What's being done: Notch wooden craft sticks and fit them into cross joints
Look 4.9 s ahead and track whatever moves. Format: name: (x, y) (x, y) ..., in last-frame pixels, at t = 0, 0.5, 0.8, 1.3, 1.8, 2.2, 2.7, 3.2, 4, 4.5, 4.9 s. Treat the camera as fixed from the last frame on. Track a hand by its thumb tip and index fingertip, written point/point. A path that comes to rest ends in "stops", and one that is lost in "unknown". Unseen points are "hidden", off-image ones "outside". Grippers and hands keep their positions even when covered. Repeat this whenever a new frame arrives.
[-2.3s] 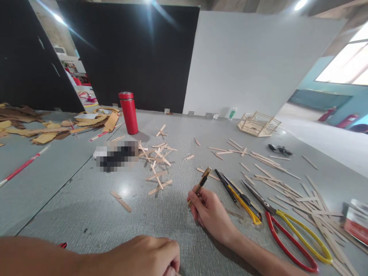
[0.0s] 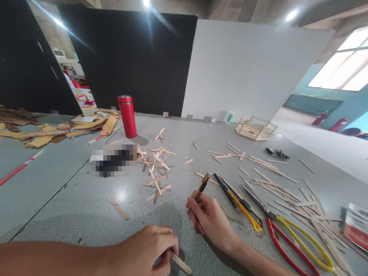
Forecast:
wooden craft stick: (179, 261) (180, 264) (183, 252) (184, 246) (183, 252) (184, 255) (179, 260) (179, 263) (181, 262) stops
left hand: (163, 257)/(175, 262) (163, 258)/(173, 265) (169, 248)/(172, 252) (172, 245)/(171, 255) (166, 253)/(169, 259) (169, 255)/(169, 265) (159, 259)/(165, 271) (159, 261)/(163, 273) (161, 258)/(164, 271) (163, 258)/(166, 270) (167, 257)/(167, 269)

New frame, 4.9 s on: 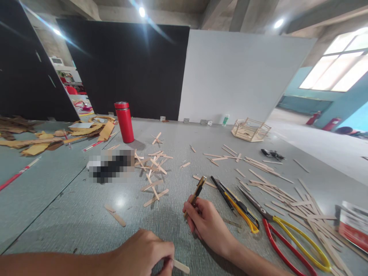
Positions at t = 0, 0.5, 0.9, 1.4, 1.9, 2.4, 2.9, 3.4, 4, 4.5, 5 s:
slim gold utility knife: (196, 195) (203, 199) (205, 221) (192, 237) (191, 236) (194, 233) (194, 230) (193, 224) (192, 216) (191, 213) (188, 216)
wooden craft stick: (179, 266) (173, 226) (172, 210) (169, 211) (169, 213) (169, 213) (170, 215) (168, 215) (171, 218) (172, 216) (173, 220)
left hand: (165, 264)/outside (168, 228)/(176, 231) (171, 211)/(169, 223) (166, 208)/(169, 215) (165, 209)/(166, 221) (167, 209)/(164, 217) (169, 208)/(164, 217) (169, 209)/(164, 218) (170, 211)/(165, 220) (169, 211)/(163, 222) (170, 213)/(164, 227)
right hand: (184, 202)/(185, 216) (186, 198)/(185, 207) (190, 213)/(183, 209) (180, 234)/(167, 230) (179, 237)/(163, 229) (178, 233)/(169, 229) (179, 227)/(174, 233) (174, 220)/(178, 233) (177, 221)/(173, 219) (185, 209)/(188, 222) (206, 219)/(196, 226)

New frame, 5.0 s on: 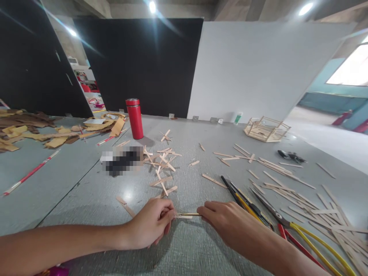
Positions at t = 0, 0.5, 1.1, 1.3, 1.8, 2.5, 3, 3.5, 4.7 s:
slim gold utility knife: (197, 215) (192, 216) (191, 218) (189, 217) (195, 219) (193, 216) (194, 217) (194, 221) (196, 225)
wooden craft stick: (182, 217) (181, 214) (181, 214) (181, 214) (182, 214) (181, 214) (181, 214) (181, 213) (183, 207)
left hand: (179, 210)/(173, 223) (180, 210)/(172, 222) (180, 211)/(172, 222) (180, 211)/(171, 222) (178, 210)/(171, 222) (178, 210)/(172, 221) (177, 211)/(171, 222) (176, 209)/(170, 222) (165, 220)/(179, 208)
right hand: (216, 219)/(205, 225) (210, 225)/(200, 224) (212, 233)/(198, 230) (210, 229)/(197, 227) (224, 230)/(201, 225) (218, 225)/(195, 210) (214, 227)/(200, 227) (212, 232)/(200, 235) (195, 226)/(188, 227)

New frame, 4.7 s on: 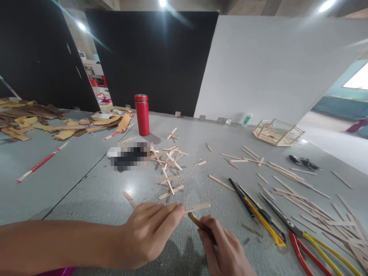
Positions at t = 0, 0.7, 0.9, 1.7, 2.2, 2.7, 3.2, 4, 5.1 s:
slim gold utility knife: (205, 228) (202, 225) (201, 229) (198, 229) (197, 218) (211, 235) (205, 226) (192, 221) (192, 217)
wooden craft stick: (193, 209) (191, 222) (191, 230) (191, 231) (187, 211) (196, 215) (190, 207) (187, 207) (187, 205)
left hand: (174, 221)/(189, 210) (187, 218)/(180, 235) (188, 225)/(179, 239) (187, 225)/(181, 235) (183, 212)/(178, 225) (179, 219)/(187, 207) (180, 217)/(183, 220) (180, 208)/(173, 221) (182, 207)/(174, 222)
right hand: (204, 229)/(196, 229) (229, 237)/(206, 227) (228, 240)/(208, 236) (225, 246)/(209, 250) (212, 230)/(199, 223) (207, 232)/(203, 236) (213, 237)/(203, 217) (188, 218)/(187, 228) (189, 214)/(190, 229)

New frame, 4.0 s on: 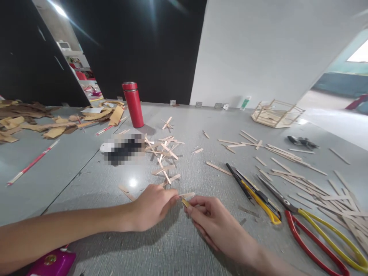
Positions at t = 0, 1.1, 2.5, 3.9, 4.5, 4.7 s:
slim gold utility knife: (190, 207) (189, 203) (196, 203) (227, 169) (220, 177) (225, 166)
wooden craft stick: (185, 195) (184, 193) (188, 191) (190, 192) (194, 201) (193, 203)
left hand: (178, 196)/(171, 209) (179, 195)/(172, 209) (186, 204)/(185, 217) (186, 199)/(187, 206) (185, 203)/(192, 206) (185, 205)/(196, 207)
right hand: (186, 205)/(185, 214) (186, 201)/(188, 215) (197, 203)/(206, 223) (206, 186)/(203, 193) (216, 177)/(216, 181) (225, 166)/(223, 169)

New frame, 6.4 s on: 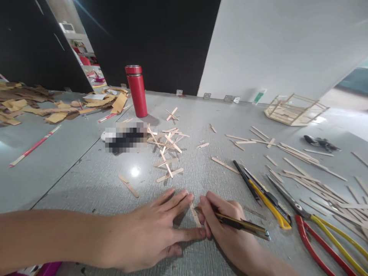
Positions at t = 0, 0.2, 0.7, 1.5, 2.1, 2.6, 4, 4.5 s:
slim gold utility knife: (233, 222) (233, 227) (229, 212) (211, 191) (206, 188) (205, 188) (209, 201) (209, 201)
wooden craft stick: (195, 216) (195, 217) (195, 219) (197, 227) (197, 228) (197, 227) (196, 224) (196, 224)
left hand: (185, 252)/(211, 233) (184, 249)/(206, 229) (182, 246)/(205, 233) (184, 258)/(209, 247) (181, 256)/(209, 245) (181, 257)/(209, 246) (179, 258)/(207, 244) (179, 259)/(208, 245)

